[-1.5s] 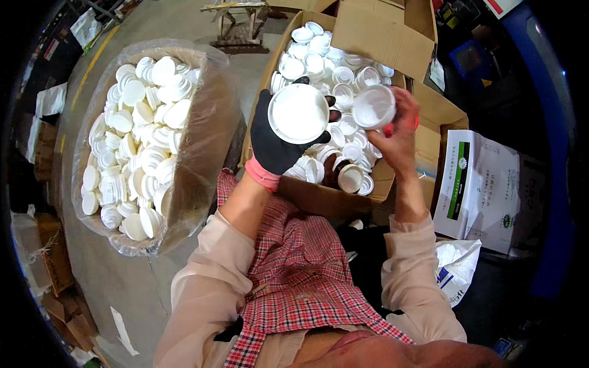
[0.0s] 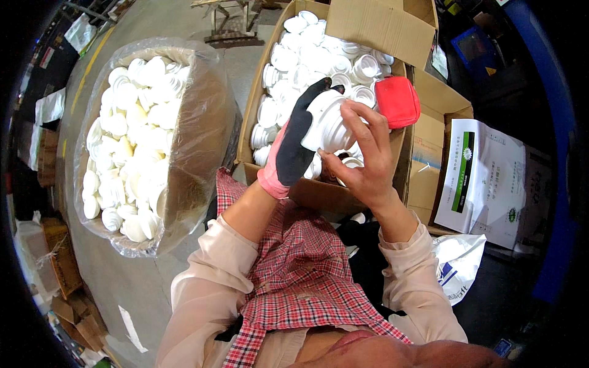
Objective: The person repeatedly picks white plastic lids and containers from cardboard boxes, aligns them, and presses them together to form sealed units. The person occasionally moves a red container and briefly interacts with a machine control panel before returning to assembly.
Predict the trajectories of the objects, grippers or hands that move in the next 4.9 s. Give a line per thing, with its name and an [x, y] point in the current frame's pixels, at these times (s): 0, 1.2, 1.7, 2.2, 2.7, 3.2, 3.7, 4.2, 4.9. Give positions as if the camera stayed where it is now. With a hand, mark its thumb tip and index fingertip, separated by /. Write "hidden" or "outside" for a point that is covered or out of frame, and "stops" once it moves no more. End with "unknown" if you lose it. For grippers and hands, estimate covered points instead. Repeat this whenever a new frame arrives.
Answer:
wide white plastic lid: [319, 120] [324, 111] [298, 103] [316, 109] [321, 115] [326, 119] [334, 121] [328, 137] [323, 142]
small white plastic container: [335, 126] [326, 111] [300, 103] [318, 109] [324, 114] [330, 119] [338, 122] [332, 137] [326, 140]
brown cloth: [330, 171] [330, 171] [330, 171] [341, 133] [341, 147] [341, 139] [342, 169] stops
left hand: [318, 121]/[323, 85] [327, 125]/[320, 98] [282, 100]/[298, 92] [314, 112]/[318, 101] [353, 174]/[348, 136] [319, 119]/[329, 114] [325, 123]/[328, 107] [331, 154]/[325, 114] [315, 139]/[316, 124]
right hand: [330, 153]/[344, 109] [356, 130]/[357, 112] [334, 166]/[328, 161] [336, 131]/[349, 120] [358, 152]/[347, 138] [345, 153]/[342, 140] [334, 155]/[360, 103] [326, 171]/[353, 116] [321, 169]/[336, 119]

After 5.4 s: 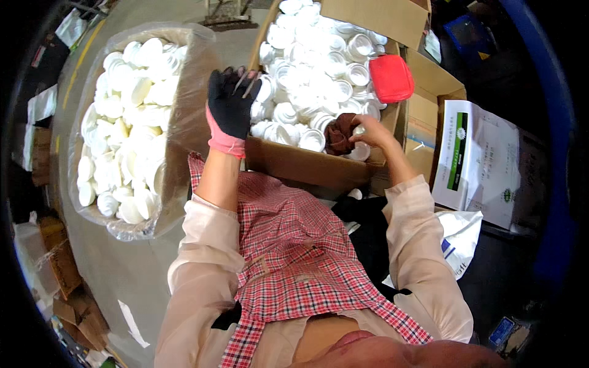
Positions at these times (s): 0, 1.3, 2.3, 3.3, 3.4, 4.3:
brown cloth: [341, 133] [301, 104] [312, 112] [304, 144] stops
wide white plastic lid: hidden [274, 81] [296, 94] [283, 78] [280, 79] [329, 93]
small white plastic container: hidden hidden hidden [351, 112] [351, 106] [343, 97]
left hand: [210, 83]/[228, 73] [265, 70]/[290, 65] [303, 88]/[310, 83] [242, 61]/[294, 54] [243, 62]/[294, 55] [336, 103]/[332, 68]
right hand: [352, 141]/[355, 124] [326, 102]/[329, 89] [318, 114]/[308, 101] [350, 119]/[353, 101] [350, 114]/[356, 95] [340, 120]/[352, 80]

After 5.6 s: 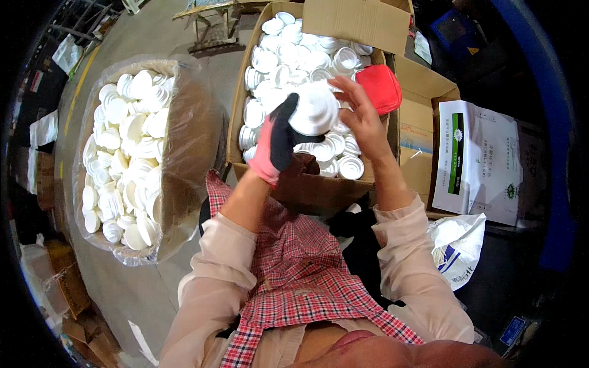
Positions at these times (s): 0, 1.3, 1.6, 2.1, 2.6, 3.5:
left hand: [292, 103]/[310, 97] [162, 166]/[168, 154] [231, 233]/[233, 218] outside [308, 193]/[320, 179] [273, 177]/[271, 167]
right hand: [335, 113]/[338, 78] [326, 178]/[323, 164] [356, 176]/[357, 167] [359, 181]/[359, 174] [351, 164]/[350, 159] [357, 210]/[354, 208]

